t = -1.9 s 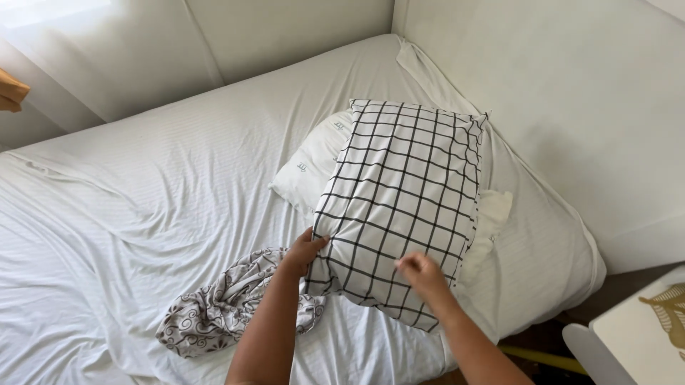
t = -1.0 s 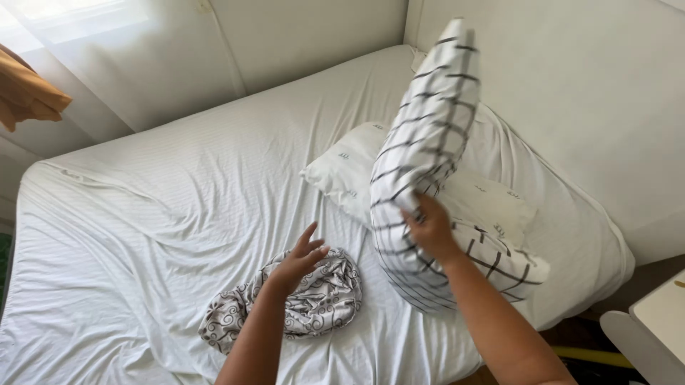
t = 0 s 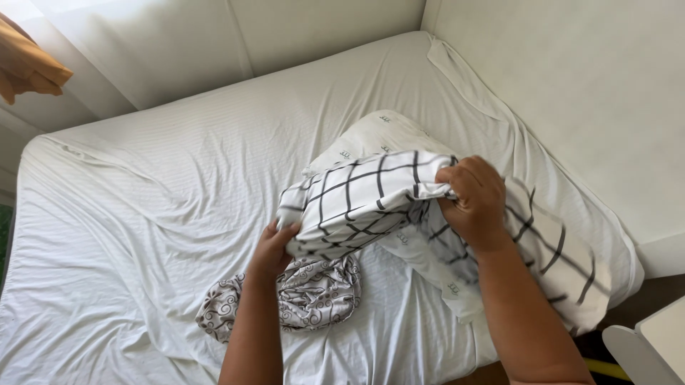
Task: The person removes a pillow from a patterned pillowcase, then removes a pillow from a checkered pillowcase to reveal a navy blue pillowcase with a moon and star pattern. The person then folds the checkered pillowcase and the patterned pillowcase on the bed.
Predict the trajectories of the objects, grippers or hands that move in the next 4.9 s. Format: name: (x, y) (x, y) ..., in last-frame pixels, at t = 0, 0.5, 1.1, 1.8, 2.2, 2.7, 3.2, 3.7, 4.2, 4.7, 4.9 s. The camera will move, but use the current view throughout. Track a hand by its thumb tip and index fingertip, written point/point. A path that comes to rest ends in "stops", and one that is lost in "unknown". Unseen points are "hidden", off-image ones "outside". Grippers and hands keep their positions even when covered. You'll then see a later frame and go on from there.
white pillowcase with black checks: (417, 209) (377, 227) (379, 224) (342, 247) (323, 246) (350, 247) (377, 300) (371, 304) (366, 306) (378, 295) (368, 295)
navy pillow with moons and stars: hidden hidden (478, 196) (405, 262) (390, 251) (430, 208) (396, 245) (401, 260) (385, 254) (371, 205) (363, 203)
left hand: (292, 226)/(295, 217) (301, 262)/(277, 250) (330, 237)/(329, 222) (263, 223)/(263, 218) (240, 235)/(250, 223) (294, 215)/(295, 187) (413, 206)/(403, 160) (406, 230)/(393, 211) (381, 219)/(383, 205) (339, 184)/(330, 173) (334, 171)/(323, 161)
right hand: (435, 183)/(441, 180) (399, 240)/(388, 238) (430, 222)/(427, 216) (377, 270)/(381, 218) (435, 240)/(457, 243) (479, 179)/(470, 175) (420, 192)/(417, 193) (418, 184)/(414, 188) (403, 194)/(397, 194) (432, 234)/(436, 213) (418, 245)/(419, 206)

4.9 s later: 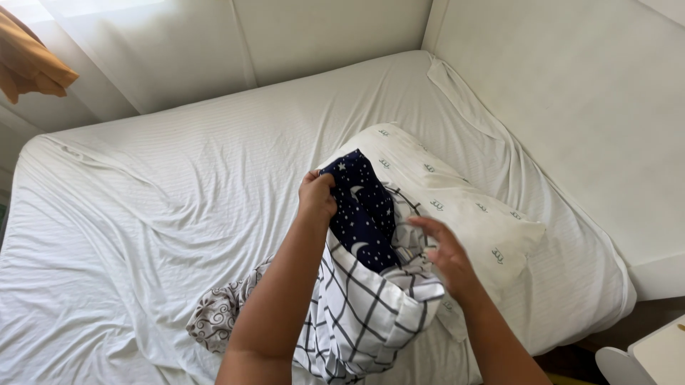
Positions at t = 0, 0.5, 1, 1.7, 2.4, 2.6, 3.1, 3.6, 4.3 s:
white pillowcase with black checks: (364, 305) (357, 281) (355, 280) (356, 292) (343, 232) (346, 236) (312, 214) (303, 245) (288, 241)
navy pillow with moons and stars: (362, 212) (375, 187) (404, 173) (398, 201) (429, 177) (425, 181) (454, 184) (400, 226) (409, 222)
left hand: (334, 179)/(324, 169) (346, 169)/(338, 160) (377, 225)/(378, 178) (363, 229)/(355, 229) (358, 272)/(319, 228) (343, 291)/(312, 246) (270, 202)/(259, 188) (284, 216)/(281, 209) (317, 260)/(297, 235)
right hand: (416, 256)/(418, 217) (413, 251)/(423, 237) (382, 236)/(395, 217) (399, 254)/(424, 203) (468, 174)/(468, 170) (466, 175)/(462, 173) (512, 182)/(508, 176) (414, 221)/(411, 211) (386, 216)/(381, 206)

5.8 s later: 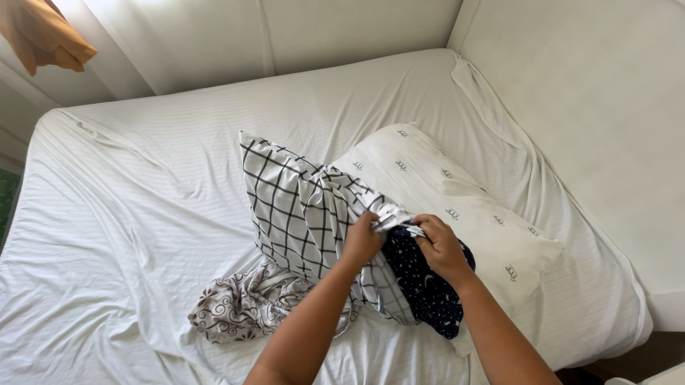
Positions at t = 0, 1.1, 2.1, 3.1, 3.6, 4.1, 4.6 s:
white pillowcase with black checks: (321, 225) (316, 213) (320, 219) (341, 251) (356, 229) (307, 211) (317, 240)
navy pillow with moons and stars: (426, 278) (422, 260) (432, 277) (509, 272) (507, 265) (447, 284) (453, 298)
left hand: (379, 233)/(373, 214) (296, 200)/(293, 208) (311, 225)/(294, 227) (195, 222)/(207, 219) (268, 264)/(278, 272) (295, 249)/(320, 245) (217, 263)/(226, 255)
right hand: (415, 237)/(417, 235) (473, 216)/(487, 218) (381, 242)/(385, 232) (476, 245)/(469, 229) (434, 228)/(433, 216) (406, 240)/(404, 224) (444, 241)/(445, 235)

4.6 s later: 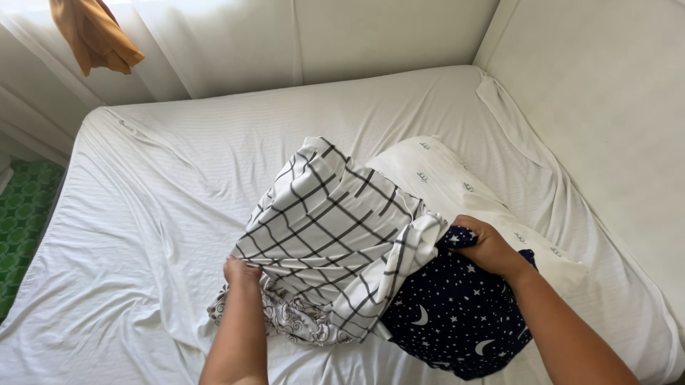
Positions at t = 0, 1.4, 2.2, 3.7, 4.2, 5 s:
white pillowcase with black checks: (326, 241) (307, 234) (351, 239) stops
navy pillow with moons and stars: (455, 305) (465, 289) (481, 269) (445, 231) (434, 222) (425, 224)
white pillow with small green logos: (466, 209) (466, 209) (466, 209) (466, 209) (466, 209) (579, 204)
left hand: (229, 255)/(238, 248) (221, 183)/(228, 190) (329, 232)/(326, 220) (387, 228)/(373, 235) (391, 232)/(376, 240) (387, 232)/(394, 254)
right hand: (450, 248)/(451, 243) (465, 273)/(460, 256) (461, 248)/(461, 228) (462, 198)/(477, 174) (496, 242)/(531, 239) (507, 245)/(526, 259)

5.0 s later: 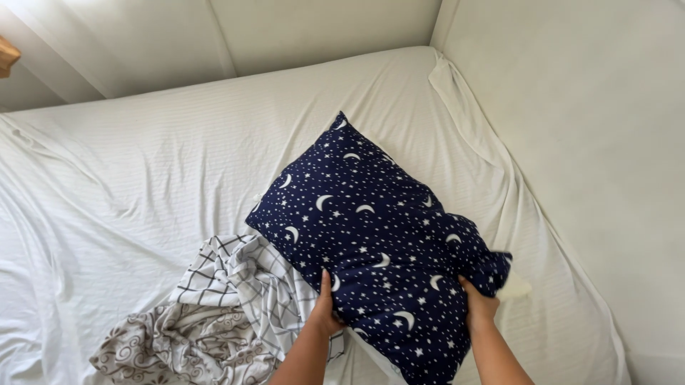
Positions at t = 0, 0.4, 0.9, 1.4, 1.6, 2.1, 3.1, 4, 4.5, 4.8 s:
white pillowcase with black checks: (257, 287) (257, 287) (257, 287) (257, 287) (257, 287) (287, 294) (166, 349) (100, 363) (97, 380) (109, 353)
navy pillow with moons and stars: (375, 251) (431, 213) (457, 239) (473, 251) stops
white pillow with small green logos: (514, 287) hidden (449, 370) hidden hidden hidden hidden hidden hidden hidden
left hand: (325, 269)/(339, 288) (357, 219)/(396, 224) (398, 251)/(364, 241) (314, 281)/(287, 271) (272, 300)/(249, 293) (230, 314)/(236, 303) (230, 322)/(239, 302) (205, 319)/(220, 305) (169, 314)/(187, 299) (41, 309)/(83, 278)
right hand: (461, 277)/(483, 289) (547, 230)/(565, 214) (531, 291)/(563, 299) (395, 272)/(410, 252) (347, 292)/(356, 277) (361, 333)/(380, 344) (317, 276)/(330, 295) (262, 335)/(273, 310) (257, 338)/(268, 305) (322, 310)/(328, 299)

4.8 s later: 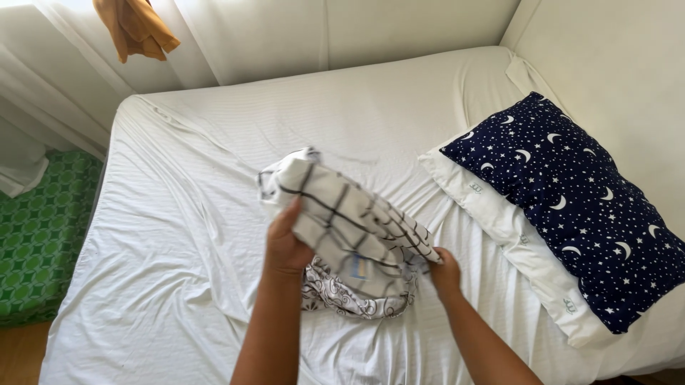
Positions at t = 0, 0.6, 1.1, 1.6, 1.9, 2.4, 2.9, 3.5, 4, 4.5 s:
white pillowcase with black checks: (351, 230) (367, 264) (371, 260) (379, 263) (383, 259) (376, 250) (376, 239) (365, 240) (415, 245) (377, 185)
left hand: (298, 200)/(312, 184) (390, 257)/(385, 219) (380, 235)/(378, 221) (400, 221)/(402, 219) (386, 192)/(391, 188) (294, 183)/(294, 184) (280, 189)/(283, 191) (262, 201)/(266, 205) (318, 271)/(322, 246) (241, 179)/(280, 178)
right hand: (429, 255)/(433, 247) (408, 235)/(404, 225) (419, 224)/(416, 220) (408, 242)/(408, 227) (413, 273)/(412, 261) (478, 234)/(479, 229) (480, 222)/(475, 220) (491, 230)/(495, 225) (545, 177)/(545, 173) (590, 117)/(571, 94)

